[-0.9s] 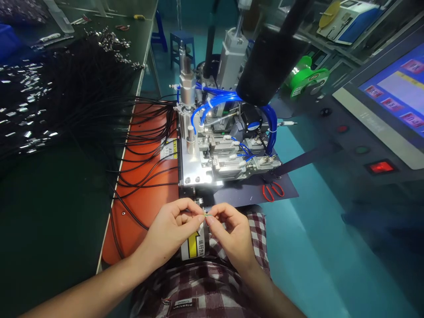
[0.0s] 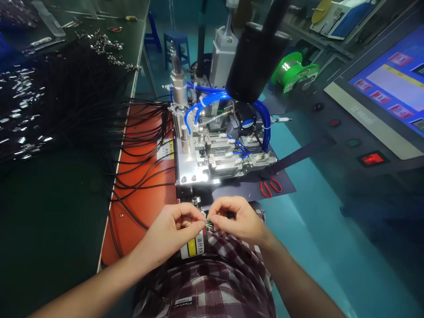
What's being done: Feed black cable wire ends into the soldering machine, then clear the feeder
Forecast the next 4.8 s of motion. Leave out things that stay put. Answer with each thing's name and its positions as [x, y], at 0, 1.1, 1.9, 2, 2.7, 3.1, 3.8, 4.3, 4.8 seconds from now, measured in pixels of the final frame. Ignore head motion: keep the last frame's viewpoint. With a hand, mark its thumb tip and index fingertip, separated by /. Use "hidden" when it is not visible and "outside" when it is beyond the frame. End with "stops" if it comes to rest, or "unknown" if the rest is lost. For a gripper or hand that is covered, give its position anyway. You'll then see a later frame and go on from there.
black cable with colored wire ends: [207, 223] [203, 214] [200, 212] [200, 212] [200, 210] [202, 210] [197, 200] stops
left hand: [208, 223]/[206, 227] [208, 215]/[202, 221] [206, 210]/[198, 219] [206, 210]/[198, 218] [203, 211]/[200, 215] [204, 211]/[202, 213] [189, 204]/[195, 203] [188, 206]/[198, 201] [186, 207]/[197, 199]
right hand: [212, 218]/[211, 223] [207, 212]/[208, 219] [201, 213]/[205, 217] [202, 212]/[205, 217] [204, 209]/[204, 216] [202, 211]/[204, 218] [201, 199]/[204, 204] stops

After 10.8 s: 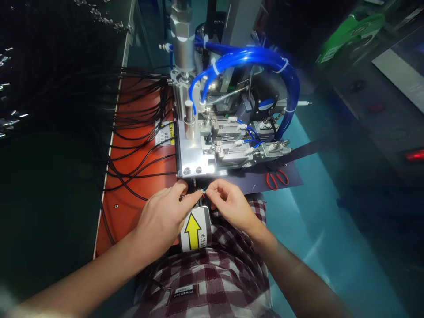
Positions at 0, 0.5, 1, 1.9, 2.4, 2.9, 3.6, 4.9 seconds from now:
left hand: [186, 202]/[199, 192] [185, 203]/[198, 192] [187, 201]/[199, 192] [187, 200]/[199, 194] [184, 197]/[192, 198] [180, 201]/[188, 202] [183, 202]/[190, 202] [190, 202]/[200, 196]
right hand: [207, 191]/[209, 196] [210, 190]/[210, 197] [207, 188]/[207, 193] [208, 191]/[208, 199] [205, 188]/[207, 195] [201, 187]/[201, 193] [206, 188]/[207, 192] [205, 185]/[207, 194]

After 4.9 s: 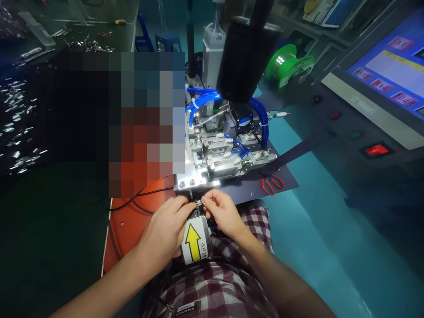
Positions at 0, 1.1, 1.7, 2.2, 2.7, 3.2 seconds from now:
black cable with colored wire ends: [197, 204] [188, 205] [186, 208] [188, 215] [191, 225] [207, 219]
left hand: [189, 212]/[198, 207] [159, 230]/[172, 213] [155, 233]/[167, 212] [165, 268]/[163, 267] [177, 235]/[188, 231] [202, 225]/[210, 227]
right hand: [201, 196]/[205, 204] [200, 198]/[203, 206] [214, 202]/[214, 210] [223, 203]/[224, 214] [212, 214]/[201, 219] [220, 210]/[215, 217]

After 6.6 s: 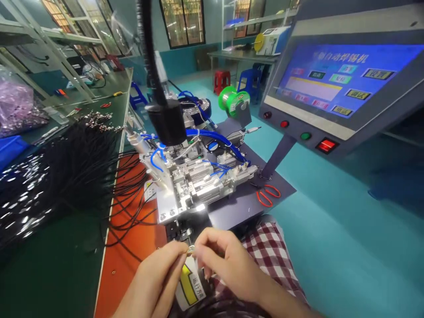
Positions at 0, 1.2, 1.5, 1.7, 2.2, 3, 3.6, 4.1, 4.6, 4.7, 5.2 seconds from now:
black cable with colored wire ends: [190, 250] [187, 246] [187, 247] [186, 248] [185, 247] [183, 253] [188, 255] [188, 256] [191, 259] stops
left hand: [188, 266]/[198, 258] [184, 249]/[192, 236] [185, 249]/[193, 241] [184, 251]/[194, 239] [183, 250]/[194, 238] [181, 242]/[180, 256] [186, 253]/[189, 258] [186, 255]/[187, 261] [189, 256]/[191, 263] [190, 258]/[193, 265] [193, 262]/[189, 273]
right hand: [194, 251]/[198, 262] [193, 242]/[195, 251] [192, 243]/[197, 249] [191, 246]/[196, 251] [186, 253]/[190, 259] [184, 259]/[191, 267] [195, 246]/[200, 253] [193, 250]/[196, 255] [191, 247]/[196, 256] [191, 248]/[196, 257] [193, 252]/[186, 250]

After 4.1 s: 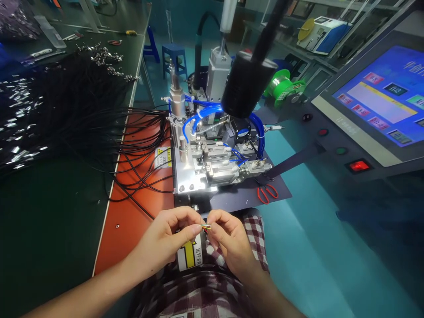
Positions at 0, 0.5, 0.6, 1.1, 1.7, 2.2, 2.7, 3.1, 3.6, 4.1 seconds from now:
black cable with colored wire ends: [204, 227] [206, 230] [206, 231] [204, 231] [205, 235] [201, 232] [202, 222] [202, 223] [199, 219] [200, 218]
left hand: [205, 226]/[203, 232] [206, 228]/[205, 234] [207, 230]/[205, 236] [207, 233]/[201, 242] [206, 236]/[201, 246] [207, 236]/[205, 247] [203, 221]/[200, 227] [203, 223]/[202, 230] [201, 219]/[198, 227] [198, 220]/[200, 225]
right hand: [209, 223]/[209, 227] [208, 220]/[209, 228] [208, 221]/[210, 229] [208, 225]/[203, 222] [207, 224]/[204, 225] [199, 228]/[206, 236] [207, 221]/[204, 224] [205, 221]/[207, 228] [202, 219]/[200, 222] [203, 216]/[204, 224]

